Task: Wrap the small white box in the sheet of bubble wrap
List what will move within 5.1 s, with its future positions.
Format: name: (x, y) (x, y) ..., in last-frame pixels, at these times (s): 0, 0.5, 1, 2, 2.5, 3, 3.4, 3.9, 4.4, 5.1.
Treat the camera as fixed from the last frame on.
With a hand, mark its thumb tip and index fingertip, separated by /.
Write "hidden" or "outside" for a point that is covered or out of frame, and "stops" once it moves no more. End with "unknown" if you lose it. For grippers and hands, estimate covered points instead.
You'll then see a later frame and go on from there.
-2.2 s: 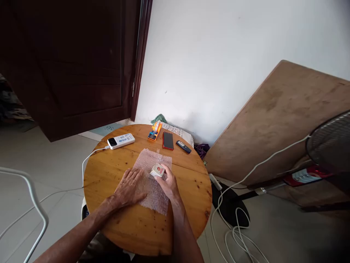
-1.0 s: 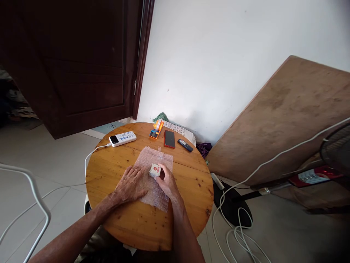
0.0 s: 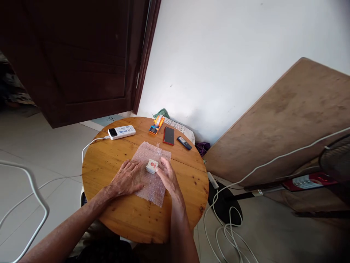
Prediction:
sheet of bubble wrap: (150, 173) (150, 173) (151, 171) (154, 161) (154, 162) (154, 161) (154, 161) (154, 164) (154, 165) (150, 160)
left hand: (142, 184)/(145, 163) (135, 167)/(139, 162) (136, 181)/(140, 173) (149, 161)/(149, 162) (148, 162)/(152, 159) (148, 163)/(152, 158) (149, 164)/(152, 160) (147, 166)/(152, 161) (148, 163)/(148, 164) (148, 163)/(148, 164)
right hand: (158, 168)/(160, 157) (152, 200)/(147, 195) (156, 202)/(150, 199) (164, 163)/(161, 158) (162, 167)/(160, 160) (162, 168)/(158, 163) (153, 173)/(153, 157) (160, 166)/(159, 159) (159, 166)/(158, 163) (150, 170)/(150, 169)

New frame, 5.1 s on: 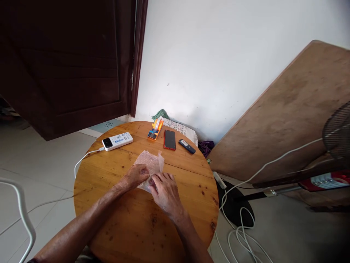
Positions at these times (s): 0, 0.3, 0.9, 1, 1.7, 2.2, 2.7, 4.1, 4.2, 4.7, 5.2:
sheet of bubble wrap: (150, 171) (152, 173) (155, 177) (155, 177) (153, 176) (153, 172) (151, 171) (160, 178) (160, 178) (159, 177) (157, 175)
left hand: (148, 175)/(148, 176) (148, 175)/(148, 177) (148, 177)/(152, 178) (148, 177)/(152, 178) (148, 178)/(152, 180) (150, 178)/(151, 179) (129, 171)/(128, 169) (148, 185)/(149, 187) stops
right hand: (150, 185)/(150, 183) (156, 181)/(157, 175) (164, 164)/(165, 158) (163, 163)/(163, 160) (166, 162)/(164, 160) (152, 186)/(151, 184) (151, 189)/(148, 181) (172, 195)/(174, 187) (168, 196)/(170, 189) (163, 189)/(164, 193) (163, 185)/(165, 187)

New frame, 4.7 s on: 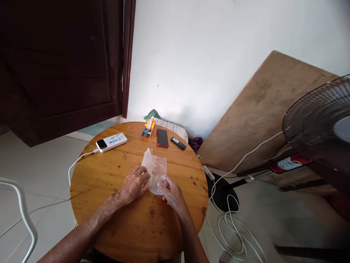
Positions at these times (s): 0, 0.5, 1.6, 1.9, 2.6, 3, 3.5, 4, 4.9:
sheet of bubble wrap: (155, 172) (153, 171) (150, 168) (150, 169) (152, 170) (151, 172) (151, 170) (151, 169) (148, 181)
left hand: (147, 179)/(148, 182) (146, 180)/(149, 182) (148, 177)/(147, 178) (144, 177)/(146, 179) (147, 180)/(148, 181) (145, 181)/(155, 172) (148, 180)/(157, 176) (147, 180)/(157, 176) (143, 181)/(148, 175)
right hand: (159, 183)/(161, 186) (159, 179)/(161, 181) (153, 183)/(153, 166) (161, 172)/(158, 169) (160, 165)/(152, 165) (150, 168)/(147, 165) (156, 159)/(158, 154) (152, 156)/(155, 158) (152, 189)/(148, 192)

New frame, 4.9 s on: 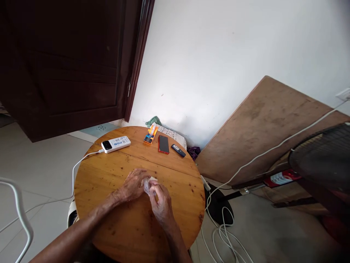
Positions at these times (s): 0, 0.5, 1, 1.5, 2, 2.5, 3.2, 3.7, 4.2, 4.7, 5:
sheet of bubble wrap: (149, 185) (147, 184) (149, 180) (150, 177) (150, 178) (150, 178) (149, 179) (149, 179) (150, 180) (149, 178) (148, 178)
left hand: (143, 184)/(149, 179) (147, 187)/(151, 177) (147, 174)/(144, 177) (150, 178)/(149, 166) (148, 180)/(147, 174) (147, 181)/(146, 174) (149, 177)/(148, 162) (149, 178)/(150, 162) (151, 178)/(151, 163) (151, 174)/(150, 163) (150, 173)/(149, 164)
right hand: (153, 192)/(149, 195) (153, 190)/(148, 191) (151, 183)/(152, 172) (156, 171)/(154, 165) (155, 168)/(153, 168) (157, 168)/(154, 167) (151, 175)/(153, 166) (155, 168)/(156, 163) (156, 168)/(157, 163) (154, 171)/(154, 164) (154, 173)/(151, 167)

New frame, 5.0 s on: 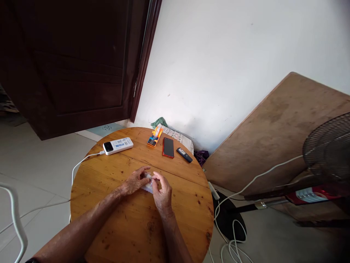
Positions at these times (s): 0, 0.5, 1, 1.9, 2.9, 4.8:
left hand: (151, 179)/(151, 168) (147, 177)/(150, 170) (149, 178)/(150, 170) (147, 174)/(149, 169) (141, 165)/(141, 164) unknown
right hand: (155, 180)/(153, 173) (154, 186)/(147, 179) (154, 188)/(157, 171) (151, 189)/(156, 171) (156, 184)/(163, 166) (166, 173)/(167, 171)

